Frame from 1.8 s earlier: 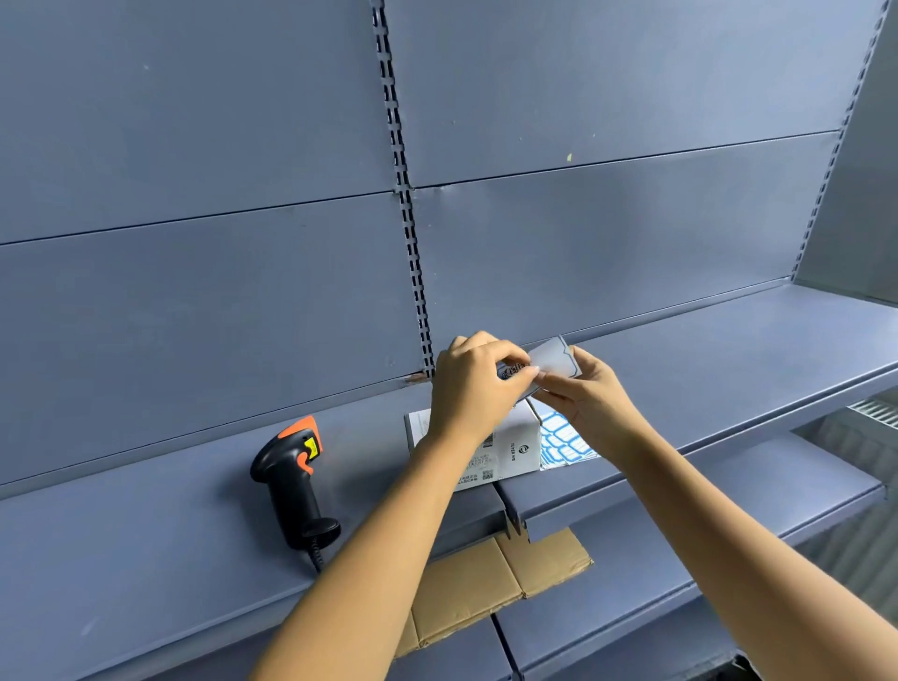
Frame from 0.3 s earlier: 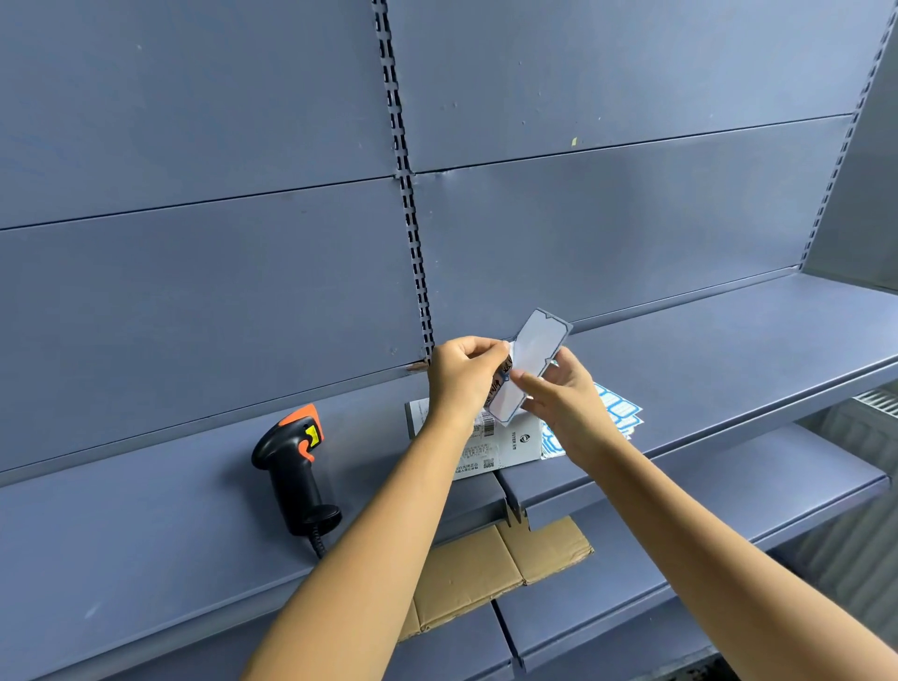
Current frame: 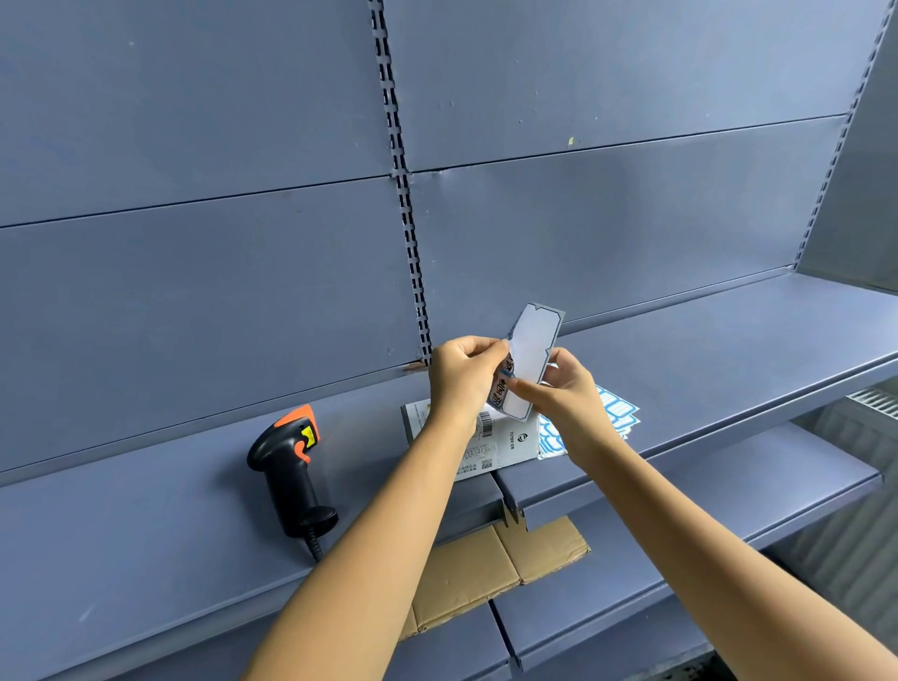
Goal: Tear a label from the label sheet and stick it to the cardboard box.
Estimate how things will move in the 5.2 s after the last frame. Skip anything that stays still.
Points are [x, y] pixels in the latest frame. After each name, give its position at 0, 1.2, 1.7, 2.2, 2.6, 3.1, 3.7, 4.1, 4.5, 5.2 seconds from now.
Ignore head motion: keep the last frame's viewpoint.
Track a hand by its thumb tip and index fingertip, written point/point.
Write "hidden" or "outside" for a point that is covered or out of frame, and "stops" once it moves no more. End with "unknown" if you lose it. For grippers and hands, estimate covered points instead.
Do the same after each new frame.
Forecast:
blue-bordered label sheet: [528, 359] [555, 345] [557, 377] [563, 399] stops
small blue-bordered handwritten label: [504, 365] [516, 344] [486, 341] [500, 354] [510, 364] [522, 375] [528, 405] [523, 402] [526, 396] [574, 385]
small white cardboard box: [487, 441] [487, 441] [487, 441] [487, 441] [487, 441] [494, 422] [489, 417] [489, 410] [486, 405] [528, 399]
small blue-bordered handwritten label: [498, 392] [528, 376] [573, 411] hidden hidden hidden hidden hidden hidden hidden
left hand: [503, 345]/[511, 350] [501, 340]/[508, 344] [472, 335]/[480, 339] [497, 352]/[495, 362] [500, 357]/[497, 372] [522, 399]/[488, 357] [502, 443]/[469, 386] [503, 440]/[467, 386] [510, 425]/[468, 379] [535, 431]/[492, 363]
right hand: [509, 383]/[518, 362] [541, 370]/[548, 361] [579, 417]/[589, 409] [519, 336]/[522, 363] [512, 358]/[523, 375] [535, 370]/[540, 382] [539, 396]/[541, 405] [514, 396]/[549, 397] [505, 394]/[533, 394] [554, 419]/[542, 390]

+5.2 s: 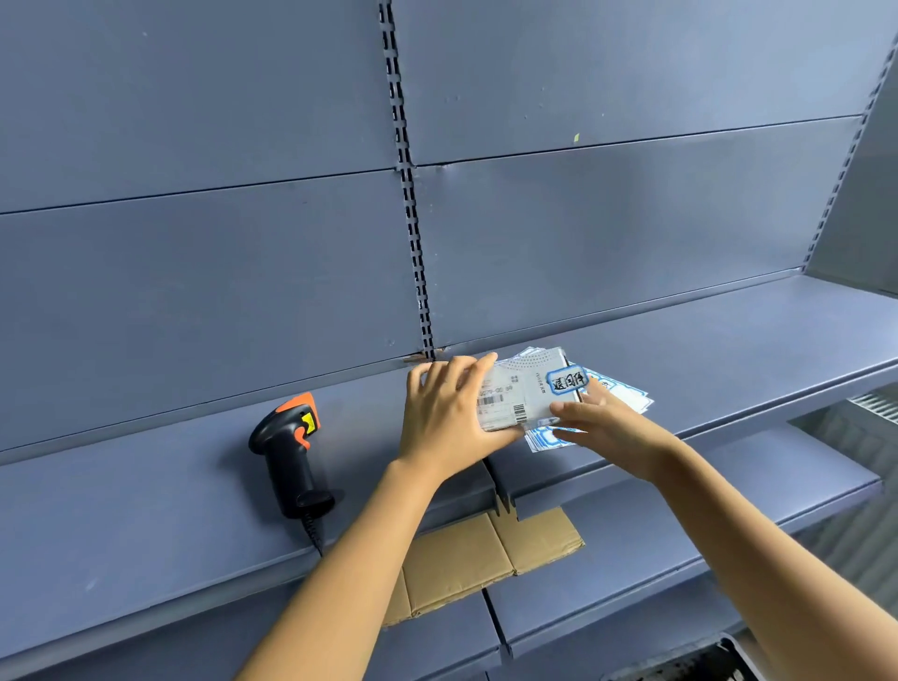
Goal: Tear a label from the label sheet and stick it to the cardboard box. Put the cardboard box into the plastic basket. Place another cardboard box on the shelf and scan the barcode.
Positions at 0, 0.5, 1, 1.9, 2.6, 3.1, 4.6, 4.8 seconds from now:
small blue-bordered handwritten label: [567, 379] outside outside outside outside outside hidden hidden
small white cardboard box: [516, 390] [756, 624] outside outside outside outside outside outside
left hand: [528, 424]/[489, 356] [664, 656]/[641, 521] outside outside outside outside outside outside
right hand: [547, 412]/[538, 384] outside/[809, 640] outside outside outside outside outside outside

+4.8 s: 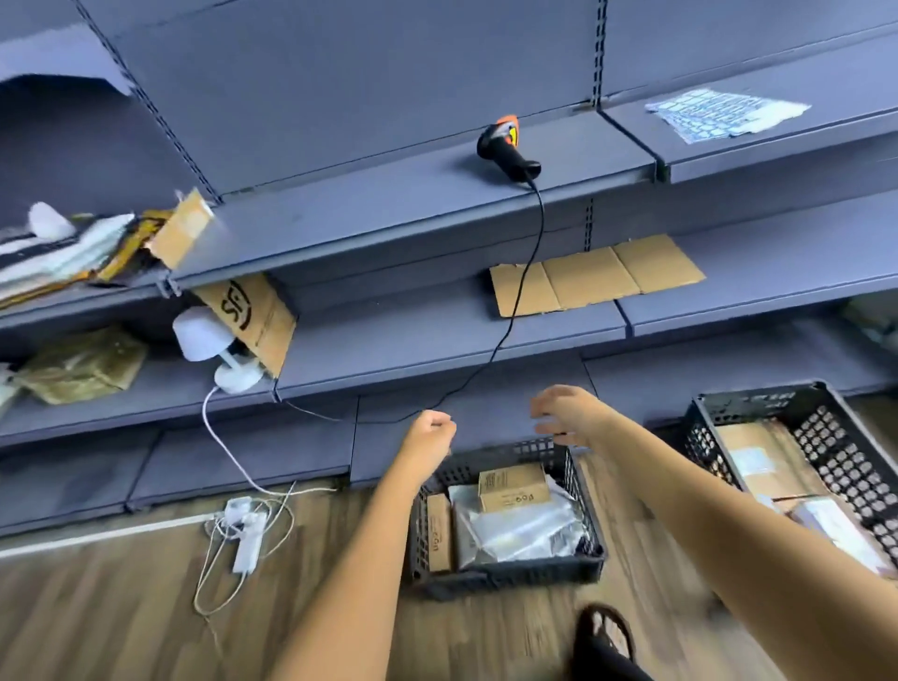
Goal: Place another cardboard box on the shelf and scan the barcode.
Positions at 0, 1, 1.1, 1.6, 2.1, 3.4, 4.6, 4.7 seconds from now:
brown cardboard box with shipping label: [512, 487] [512, 487] [512, 487] [512, 487] [514, 485] [453, 341] [549, 195] [557, 179]
left hand: [450, 423]/[455, 419] [421, 407]/[428, 410] [427, 413]/[433, 415] [462, 472]/[464, 470] [453, 488]/[458, 485] [413, 313]/[418, 297] [501, 261]/[505, 254] [516, 245]/[518, 240]
right hand: [537, 404]/[529, 403] [504, 410]/[500, 412] [498, 418]/[499, 421] [503, 470]/[521, 489] [507, 475]/[520, 509] [473, 360]/[499, 322] [564, 209]/[570, 210] [580, 194]/[586, 196]

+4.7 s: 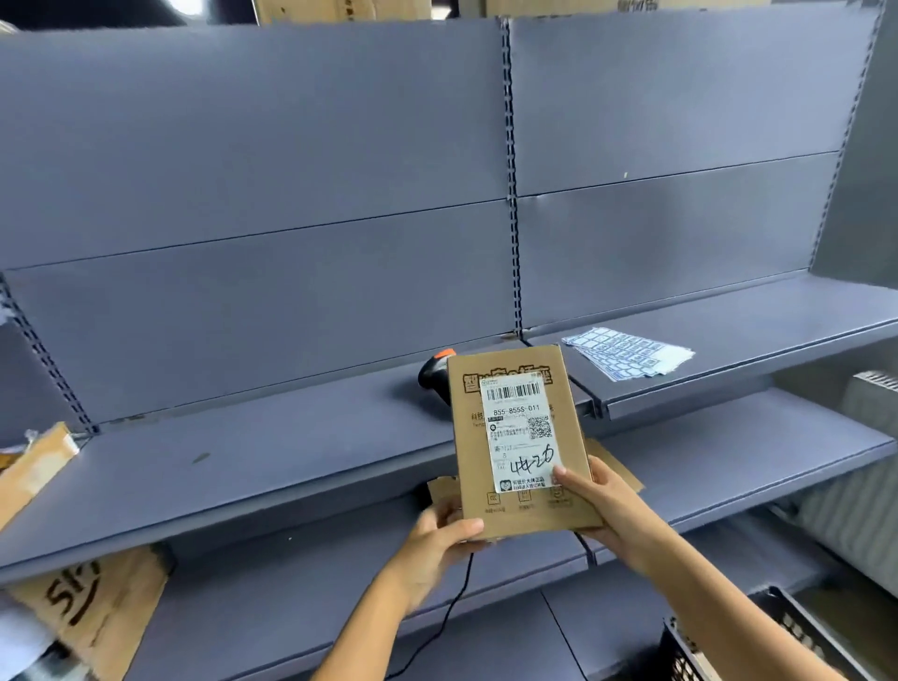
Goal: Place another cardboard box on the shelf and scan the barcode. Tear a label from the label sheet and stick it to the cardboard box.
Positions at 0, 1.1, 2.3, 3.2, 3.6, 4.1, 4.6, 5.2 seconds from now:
brown cardboard box with shipping label: [518, 441] [386, 383] [421, 348] [422, 350] [413, 352] [411, 348] [462, 304] [554, 333]
black and orange barcode scanner: [436, 374] [447, 373] [458, 326] [459, 316] [488, 326] [472, 353] [487, 356] [487, 356]
left hand: [489, 533]/[482, 507] [358, 455]/[364, 436] [407, 402]/[406, 389] [406, 404]/[405, 392] [393, 409]/[389, 398] [390, 406]/[391, 393] [451, 357]/[453, 346] [535, 360]/[536, 360]
right hand: [553, 471]/[550, 459] [447, 391]/[457, 379] [447, 344]/[449, 335] [445, 335]/[450, 329] [480, 330]/[482, 331] [463, 380]/[472, 367] [511, 355]/[506, 352] [661, 359]/[660, 351]

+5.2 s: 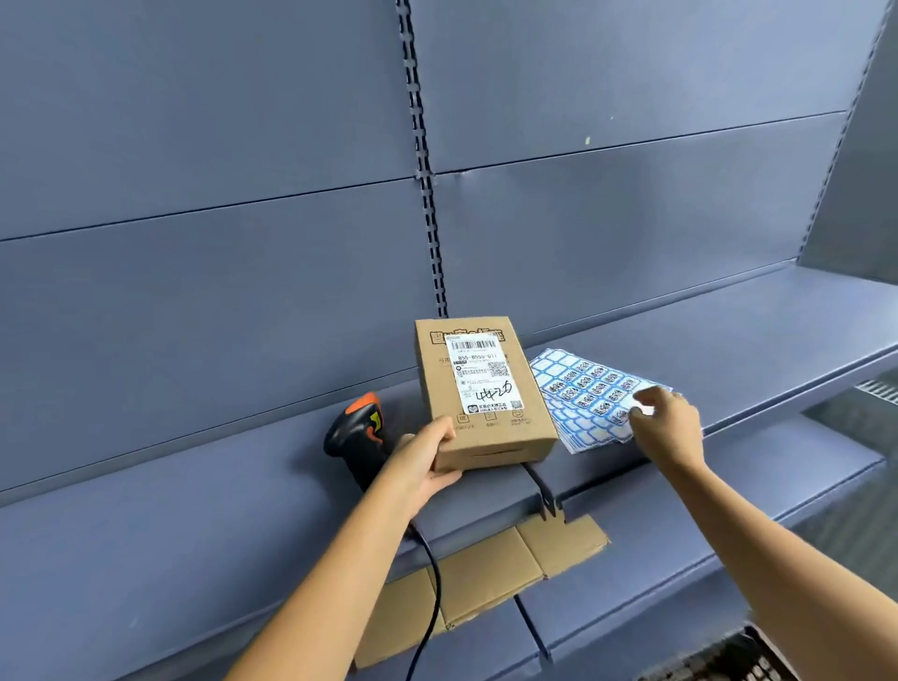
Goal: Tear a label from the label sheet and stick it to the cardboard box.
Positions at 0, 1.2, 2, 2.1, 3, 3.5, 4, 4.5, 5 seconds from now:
blue-bordered label sheet: [596, 389] [583, 393] [577, 393] [579, 383] [600, 382] [593, 366] [599, 375] [615, 371] [616, 366]
brown cardboard box with shipping label: [483, 389] [483, 410] [469, 412] stops
small blue-bordered handwritten label: hidden [606, 425] [586, 435] [589, 429] [552, 378] [551, 361] [553, 372] stops
left hand: [454, 434]/[459, 429] [460, 399]/[433, 378] [527, 397]/[530, 387] [528, 395]/[533, 390] [560, 381]/[547, 367] [560, 365]/[554, 356] [561, 375]/[548, 361] [559, 375]/[556, 368] [554, 373]/[549, 376]
right hand: [636, 413]/[634, 397] [636, 402]/[641, 386] [606, 410]/[610, 401] [607, 397]/[598, 385] [581, 392]/[581, 369] [604, 361]/[603, 350] [566, 380]/[565, 376] [568, 375]/[570, 371] [563, 371]/[585, 393]

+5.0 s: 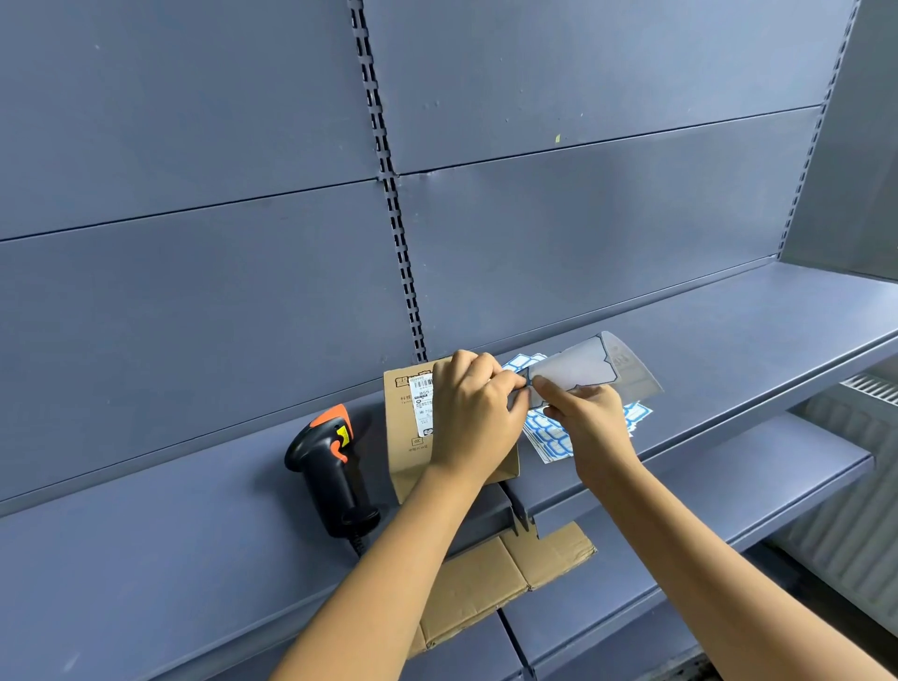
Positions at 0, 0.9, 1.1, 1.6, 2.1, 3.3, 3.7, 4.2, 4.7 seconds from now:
blue-bordered label sheet: [582, 372] [573, 368] [566, 371] [574, 385] [581, 403] [572, 406] stops
brown cardboard box with shipping label: [427, 428] [427, 428] [427, 428] [427, 428] [427, 428] [444, 424] stops
small blue-bordered handwritten label: [522, 379] [518, 383] [518, 380] [521, 381] [507, 375] [478, 406] [476, 428] stops
left hand: [520, 380]/[516, 383] [518, 382]/[517, 395] [516, 383]/[522, 393] [511, 387]/[518, 389] [496, 379]/[504, 383] [403, 407]/[406, 403] [423, 426]/[416, 417] [427, 427]/[413, 415] [431, 428]/[395, 415]
right hand: [532, 377]/[554, 400] [529, 379]/[553, 411] [535, 385]/[545, 400] [556, 392]/[559, 385] [584, 423]/[602, 404] [491, 398]/[494, 410] [485, 417]/[498, 428] [470, 419]/[509, 422] [465, 414]/[491, 410]

